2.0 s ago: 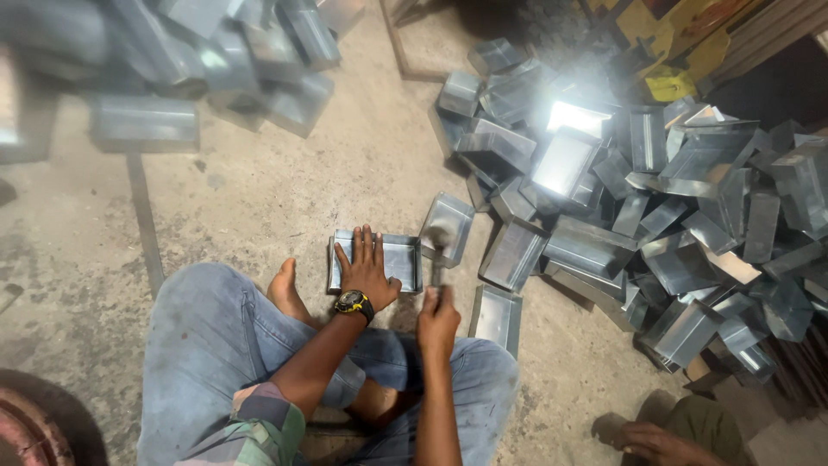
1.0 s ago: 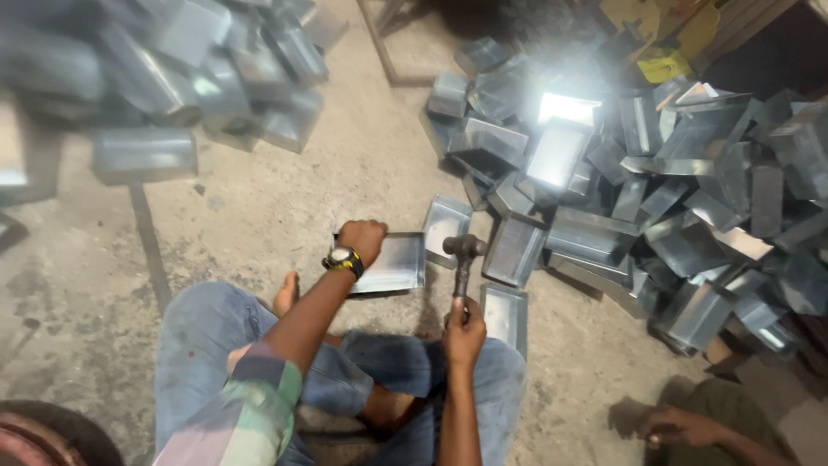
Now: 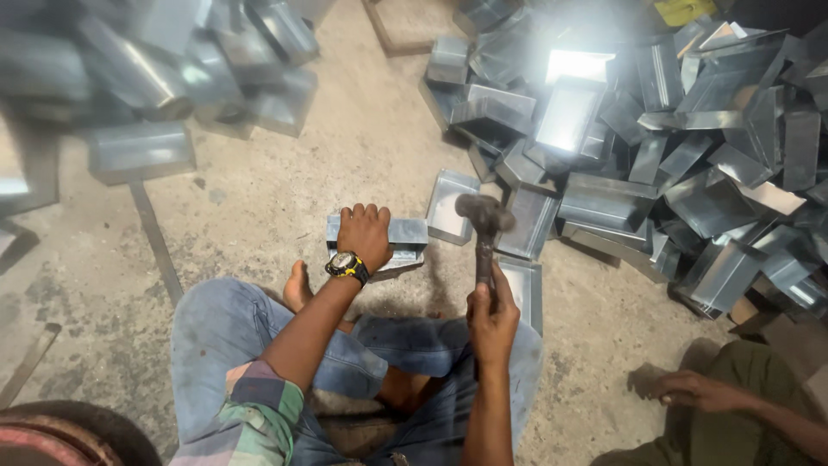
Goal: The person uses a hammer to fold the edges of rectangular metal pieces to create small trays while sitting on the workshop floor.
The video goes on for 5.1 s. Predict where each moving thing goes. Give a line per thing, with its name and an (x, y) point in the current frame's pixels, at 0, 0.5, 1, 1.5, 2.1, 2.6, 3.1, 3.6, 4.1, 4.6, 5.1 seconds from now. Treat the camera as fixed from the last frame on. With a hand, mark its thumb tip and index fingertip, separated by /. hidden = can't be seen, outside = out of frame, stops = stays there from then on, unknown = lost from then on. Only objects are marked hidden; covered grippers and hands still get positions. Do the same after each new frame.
ball-peen hammer: (484, 256) (463, 259) (471, 267) (548, 314) (387, 266) (376, 259) (359, 258) (369, 262) (430, 264) (442, 267) (469, 267)
sheet metal tray: (378, 238) (378, 237) (379, 237) (379, 248) (387, 241) (389, 240) (388, 234) (391, 235) (361, 244) (367, 245) (361, 248)
left hand: (380, 237)/(382, 224) (381, 238)/(381, 224) (379, 231)/(380, 220) (338, 256)/(311, 226) (346, 254)/(333, 233) (342, 250)/(333, 234) (340, 248)/(329, 227) (339, 251)/(328, 225) (336, 234)/(339, 218) (346, 243)/(351, 208) (356, 244)/(357, 237)
right hand: (480, 290)/(489, 268) (462, 287)/(461, 263) (462, 293)/(472, 268) (514, 337)/(527, 302) (380, 293)/(390, 269) (379, 292)/(390, 261) (369, 283)/(370, 248) (372, 293)/(378, 260) (424, 304)/(443, 269) (437, 301)/(454, 271) (461, 304)/(482, 275)

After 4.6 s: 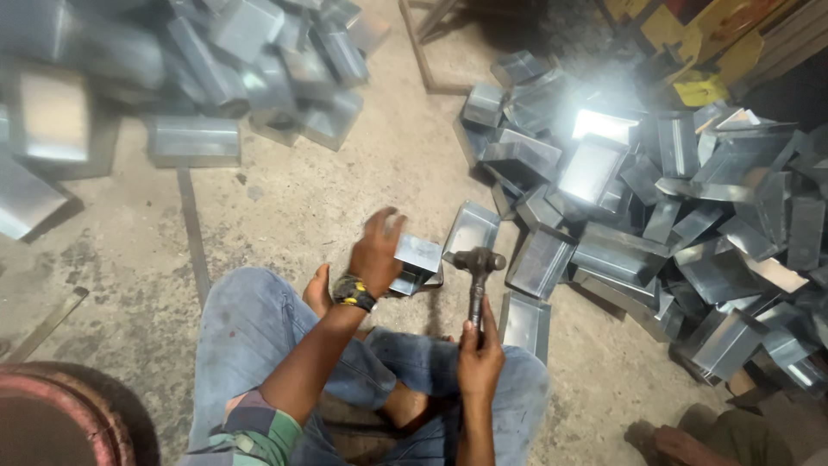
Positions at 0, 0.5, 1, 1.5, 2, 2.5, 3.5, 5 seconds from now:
ball-peen hammer: (477, 293) (504, 296) (464, 289) (479, 288) (450, 281) (425, 278) (488, 287) (481, 315)
sheet metal tray: (409, 261) (400, 264) (401, 264) (407, 262) (427, 265) (429, 258) (413, 262) (389, 283)
left hand: (390, 257)/(400, 226) (394, 261)/(396, 254) (398, 260)/(399, 251) (404, 267)/(402, 249) (396, 279)/(392, 259) (397, 278)/(389, 256) (389, 272)/(392, 254) (373, 258)/(372, 266)
right hand: (468, 324)/(488, 297) (492, 329)/(514, 305) (457, 311)/(473, 289) (469, 318)/(489, 290) (441, 311)/(459, 277) (430, 317)/(440, 284) (480, 322)/(500, 294) (473, 327)/(489, 315)

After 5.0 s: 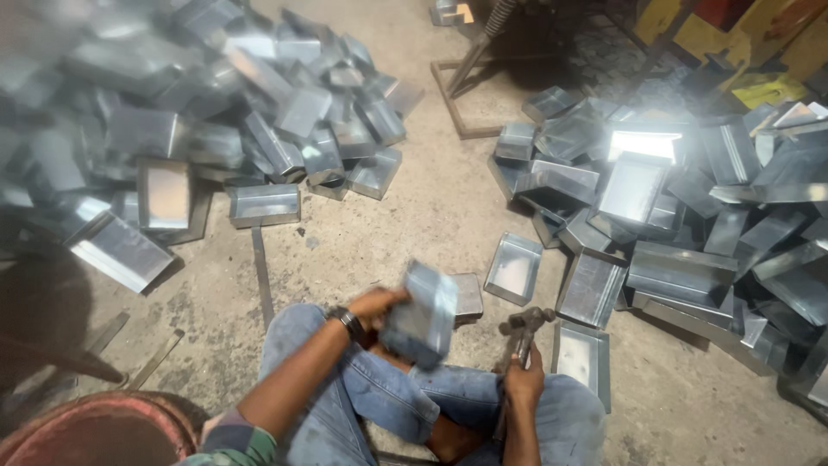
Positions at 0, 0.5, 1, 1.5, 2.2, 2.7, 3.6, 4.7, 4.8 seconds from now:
ball-peen hammer: (524, 346) (517, 358) (513, 360) (514, 366) (515, 360) (515, 313) (519, 320) (532, 324) (533, 321)
sheet metal tray: (420, 315) (344, 130) stops
sheet metal tray: (514, 268) (514, 268) (514, 268) (506, 268) (440, 282) (440, 289) (443, 288) (448, 300) (450, 295)
left hand: (406, 292)/(409, 302) (336, 223)/(336, 228) (496, 301)/(507, 292) (506, 275)/(503, 273) (494, 301)/(478, 300) (453, 281)/(437, 254) (452, 281)/(437, 252) (425, 299)/(429, 277) (439, 306)/(445, 283)
right hand: (516, 358)/(533, 345) (508, 369)/(521, 354) (503, 373)/(515, 355) (504, 371)/(519, 358) (507, 366)/(522, 350) (505, 350)/(527, 325) (505, 347)/(523, 326) (523, 343)/(539, 328) (525, 340)/(541, 325)

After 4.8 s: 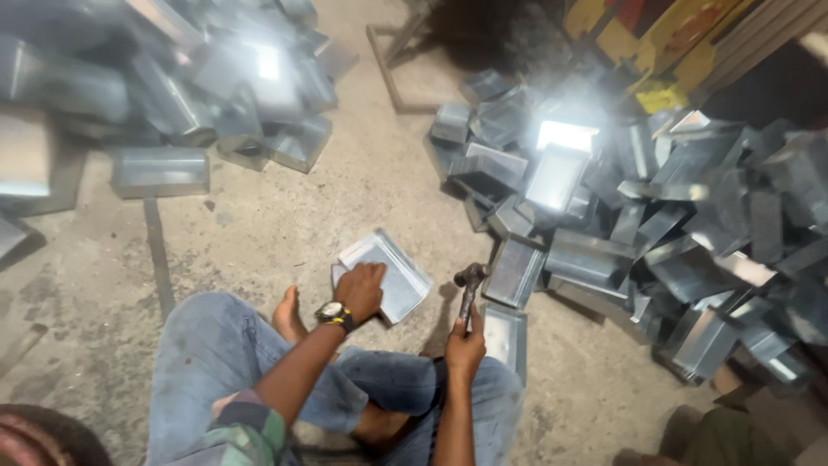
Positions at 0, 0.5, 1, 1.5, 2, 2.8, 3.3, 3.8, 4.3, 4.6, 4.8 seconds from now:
ball-peen hammer: (467, 302) (483, 290) (472, 291) (441, 287) (475, 298) (487, 293) (415, 301) (456, 298) (459, 299) (431, 304) (456, 300)
sheet metal tray: (386, 274) (375, 260) (373, 271) (376, 287) (381, 266) (405, 271) (406, 274) (371, 274) (372, 272) (372, 276) (407, 272)
left hand: (375, 287)/(382, 262) (396, 271)/(388, 232) (397, 288)/(388, 245) (396, 301)/(393, 256) (385, 260)/(388, 255) (375, 283)/(366, 256) (373, 286)/(363, 263) (372, 280)/(378, 261) (378, 269)/(381, 261) (378, 278)/(381, 263) (375, 294)/(363, 267)
right hand: (459, 321)/(473, 305) (465, 323)/(489, 298) (456, 328)/(480, 306) (432, 312)/(445, 292) (465, 327)/(479, 307) (474, 337)/(492, 313) (416, 339)/(422, 313) (447, 345)/(462, 321) (451, 336)/(462, 317) (429, 339)/(433, 318) (449, 352)/(463, 326)

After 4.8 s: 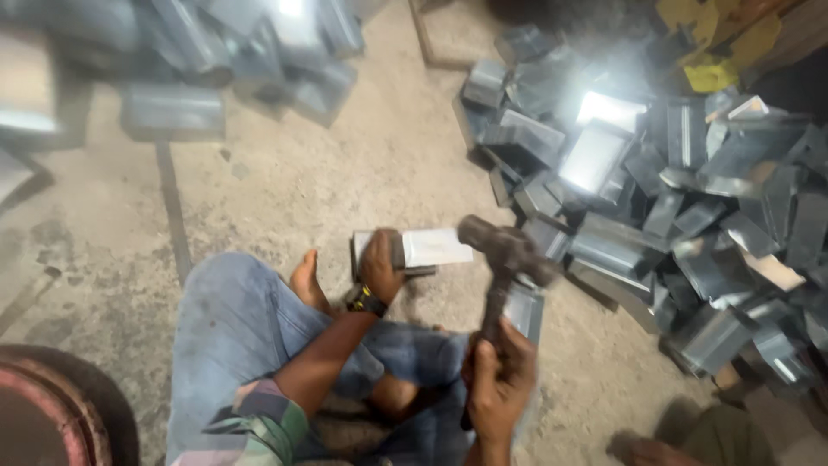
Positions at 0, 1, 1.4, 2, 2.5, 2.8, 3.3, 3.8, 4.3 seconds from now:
ball-peen hammer: (497, 295) (439, 285) (521, 309) (485, 297) (519, 312) (520, 318) (533, 324) (469, 287) (432, 287)
sheet metal tray: (435, 249) (436, 249) (430, 262) (420, 263) (427, 260) (405, 262) (417, 260) (429, 253) (426, 251)
left hand: (399, 269)/(390, 240) (397, 261)/(394, 241) (392, 267)/(393, 236) (387, 268)/(393, 243) (392, 266)/(392, 237) (413, 261)/(419, 247) (378, 260)/(367, 228) (375, 270)/(372, 248) (379, 270)/(375, 248)
right hand: (484, 350)/(503, 325) (435, 325)/(445, 295) (497, 353)/(526, 325) (478, 344)/(494, 314) (503, 352)/(528, 323) (504, 355)/(531, 327) (513, 358)/(543, 331) (447, 326)/(479, 295) (425, 321)/(441, 292)

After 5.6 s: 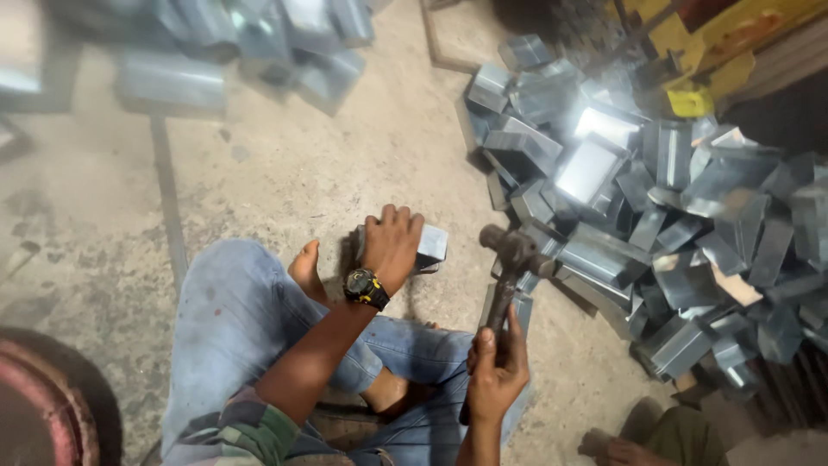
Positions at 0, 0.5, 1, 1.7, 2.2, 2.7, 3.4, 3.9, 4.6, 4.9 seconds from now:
ball-peen hammer: (502, 295) (504, 297) (495, 304) (532, 299) (462, 247) (468, 260) (499, 274) (473, 285) (663, 415) (488, 290)
sheet metal tray: (404, 247) (413, 241) (377, 225) (402, 275) (398, 264) (402, 267) (416, 251) stops
left hand: (410, 236)/(415, 225) (381, 231)/(380, 220) (362, 207)/(360, 201) (391, 258)/(386, 254) (389, 271)/(384, 275) (395, 260)/(389, 270) (378, 254)/(380, 228) (376, 253)/(379, 227) (372, 250)/(383, 232) (375, 249)/(385, 231)
right hand: (485, 331)/(510, 307) (487, 333)/(510, 308) (480, 337)/(499, 316) (505, 336)/(534, 313) (455, 294)/(470, 268) (457, 294)/(473, 270) (494, 308)/(513, 291) (470, 325)/(486, 300) (620, 414)/(614, 390) (490, 321)/(516, 310)

